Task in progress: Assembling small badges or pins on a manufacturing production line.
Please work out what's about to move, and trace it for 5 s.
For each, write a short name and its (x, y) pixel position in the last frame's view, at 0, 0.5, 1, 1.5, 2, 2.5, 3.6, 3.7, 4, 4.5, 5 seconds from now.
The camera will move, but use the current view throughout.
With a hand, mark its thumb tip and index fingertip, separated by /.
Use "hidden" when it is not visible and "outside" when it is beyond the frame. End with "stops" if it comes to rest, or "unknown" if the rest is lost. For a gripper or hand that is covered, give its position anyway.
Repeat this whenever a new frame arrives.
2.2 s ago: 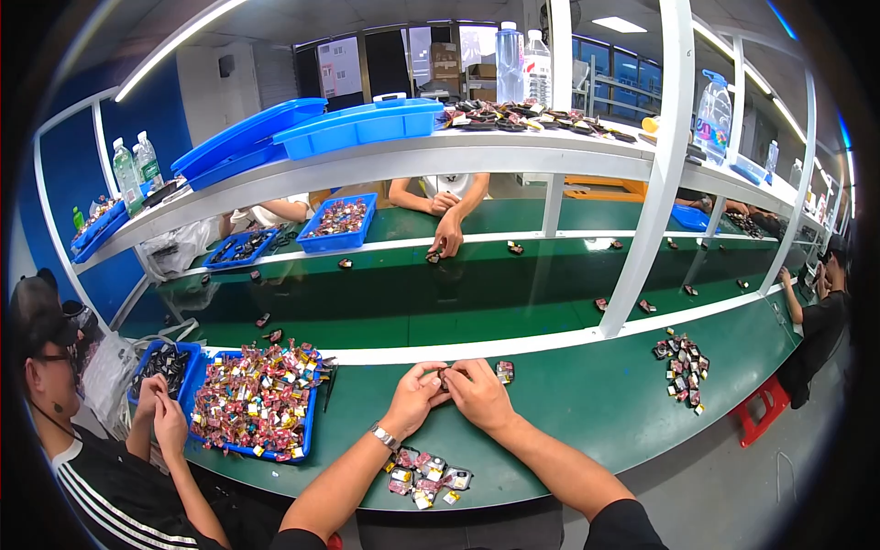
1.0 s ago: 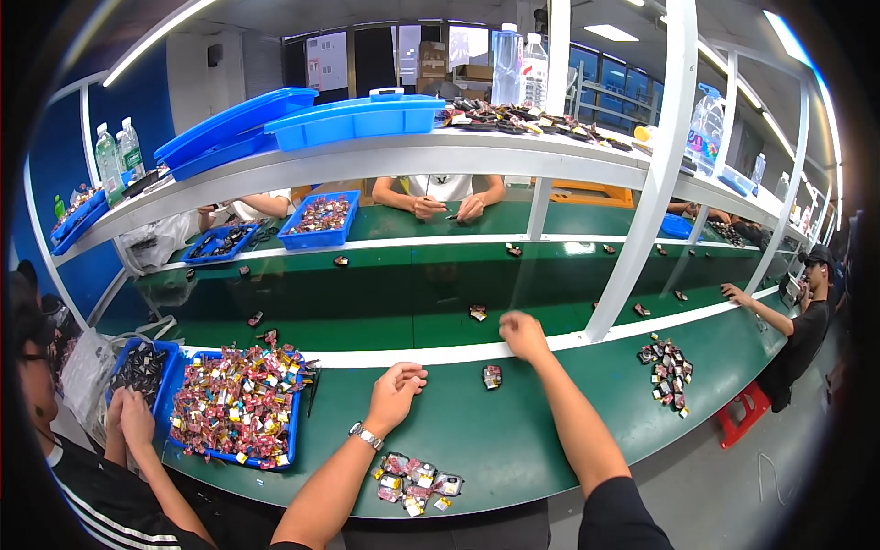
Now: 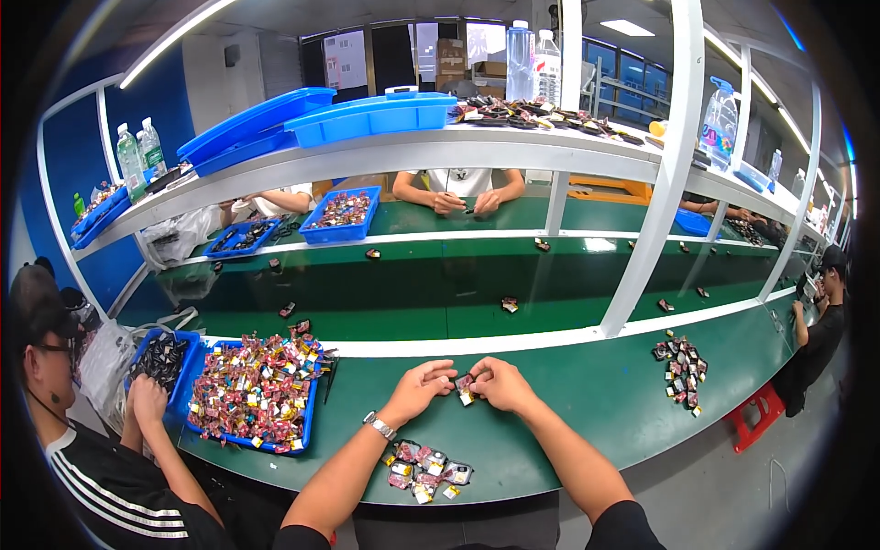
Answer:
small black casing with circuit board and battery: (466, 389) (450, 378) (455, 383) stops
right hand: (471, 387)/(474, 377) (462, 380)/(457, 366) (461, 387)/(459, 381) (461, 390)/(458, 387) (456, 389)/(454, 383) stops

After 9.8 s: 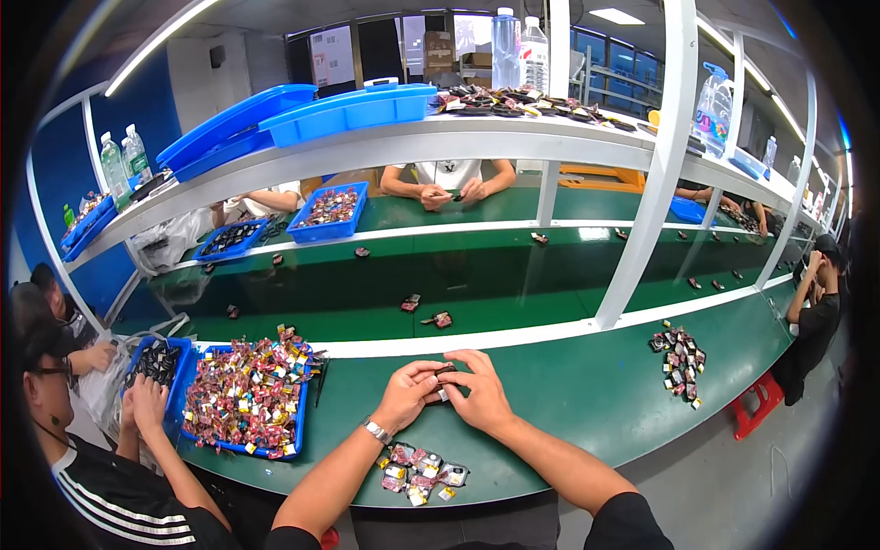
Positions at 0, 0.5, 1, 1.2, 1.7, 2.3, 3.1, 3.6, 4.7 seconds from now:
small black casing with circuit board and battery: (443, 384) (442, 384) (436, 382) (434, 384) (433, 384) (432, 385) (448, 380) (451, 357) (549, 305)
small black casing with circuit board and battery: (441, 320) (441, 320) (441, 320) (441, 320) (441, 320) (441, 320) (441, 320) (441, 320) (430, 396)
right hand: (449, 387)/(444, 378) (450, 386)/(445, 375) (446, 385)/(440, 371) (447, 378)/(444, 369) (449, 377)/(450, 367) (454, 378)/(452, 370) (451, 375)/(450, 364) (472, 343)/(473, 336) (467, 388)/(446, 360)

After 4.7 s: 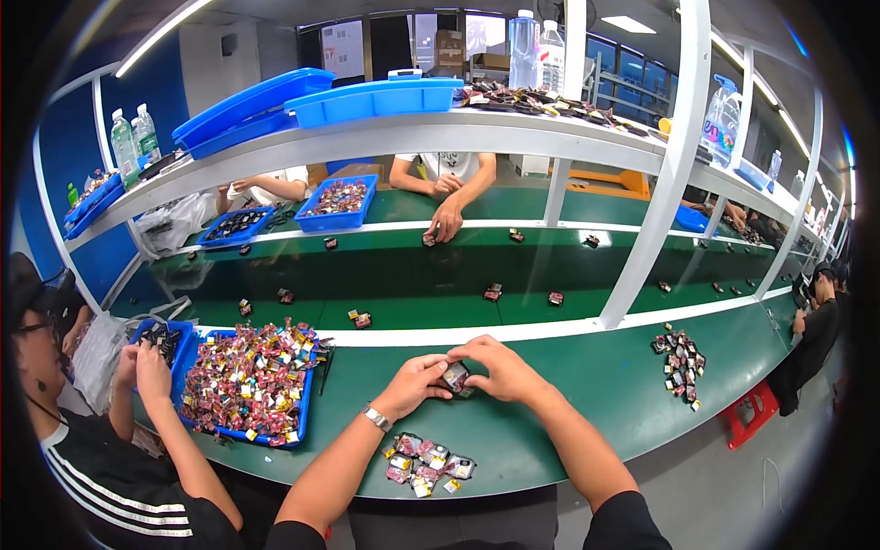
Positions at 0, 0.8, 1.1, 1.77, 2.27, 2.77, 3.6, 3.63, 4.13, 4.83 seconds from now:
small black casing with circuit board and battery: (457, 378) (459, 365) (466, 368) (463, 364) (470, 359) (472, 358) (476, 352) (473, 352) (464, 350) (461, 359)
right hand: (474, 381)/(455, 352) (463, 376)/(462, 372) (460, 383)/(458, 377) (456, 377)/(453, 369) (455, 380)/(450, 369) (456, 375)/(453, 366) (455, 376)/(450, 366) (455, 376)/(450, 366) (458, 367)/(454, 355) (454, 367)/(454, 356)

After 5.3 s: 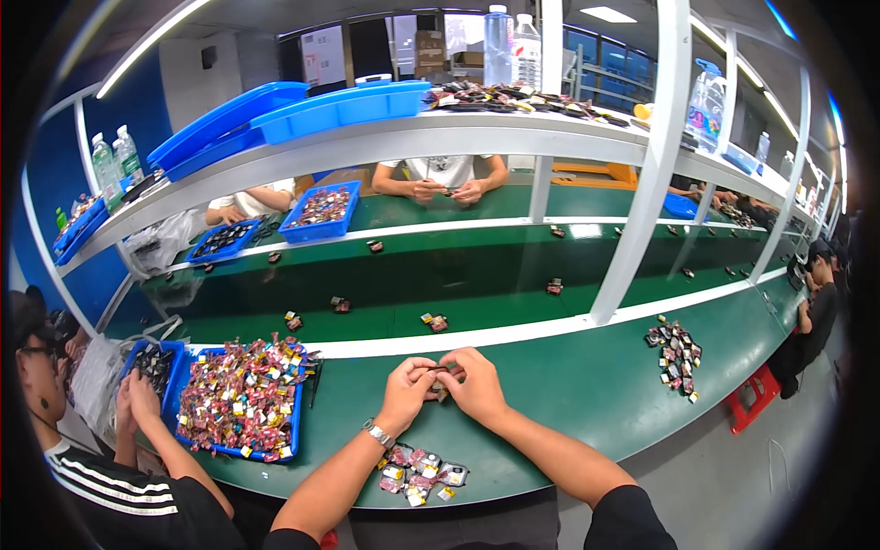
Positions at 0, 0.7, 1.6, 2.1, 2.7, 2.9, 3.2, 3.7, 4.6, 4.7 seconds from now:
small black casing with circuit board and battery: (439, 384) (514, 306) stops
small black casing with circuit board and battery: (554, 286) (553, 281) (421, 381) (425, 370) (429, 372) stops
left hand: (433, 373)/(434, 366) (426, 372)/(429, 361) (418, 362)/(430, 352) (426, 372)/(432, 357) (429, 376)/(436, 359) (428, 379)/(437, 362) (430, 380)/(436, 360) (431, 377)/(436, 363) stops
right hand: (441, 373)/(443, 364) (547, 286)/(572, 283) (442, 374)/(435, 343) (443, 377)/(437, 365) (446, 385)/(446, 375) (445, 388)/(444, 380) (440, 383)/(439, 377) (439, 386)/(438, 381) (436, 381)/(431, 373) (436, 382)/(431, 372)

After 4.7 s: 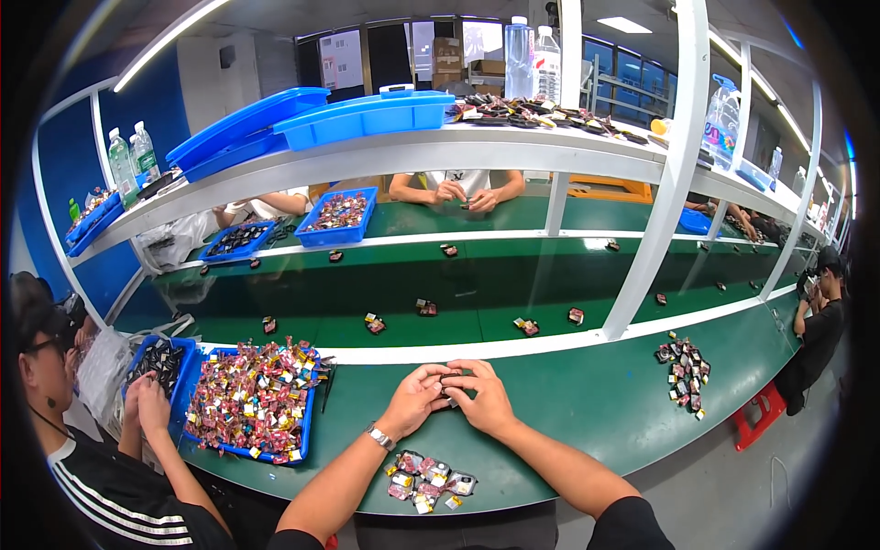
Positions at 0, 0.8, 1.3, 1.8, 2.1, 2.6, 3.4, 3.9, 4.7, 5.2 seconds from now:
small black casing with circuit board and battery: (448, 389) (445, 381) (450, 379) (451, 380) (448, 379) (450, 382) (519, 315) (547, 315) stops
small black casing with circuit board and yellow batteries: (527, 326) (527, 326) (527, 326) (527, 326) (527, 326) (527, 326) (527, 326) (686, 329) (517, 392) (451, 367)
left hand: (441, 383)/(447, 372) (437, 383)/(441, 370) (438, 382)/(442, 369) (436, 382)/(440, 369) (438, 379)/(442, 367) (443, 380)/(447, 370) (431, 374)/(436, 358) (422, 378)/(425, 360) (436, 380)/(442, 367) (436, 380)/(438, 362)
right hand: (450, 391)/(446, 382) (449, 393)/(443, 381) (448, 392)/(444, 381) (449, 392)/(445, 382) (454, 384)/(452, 375) (454, 383)/(454, 375) (512, 321)/(517, 310) (562, 314)/(567, 309) (465, 394)/(454, 370) (450, 384)/(446, 371)

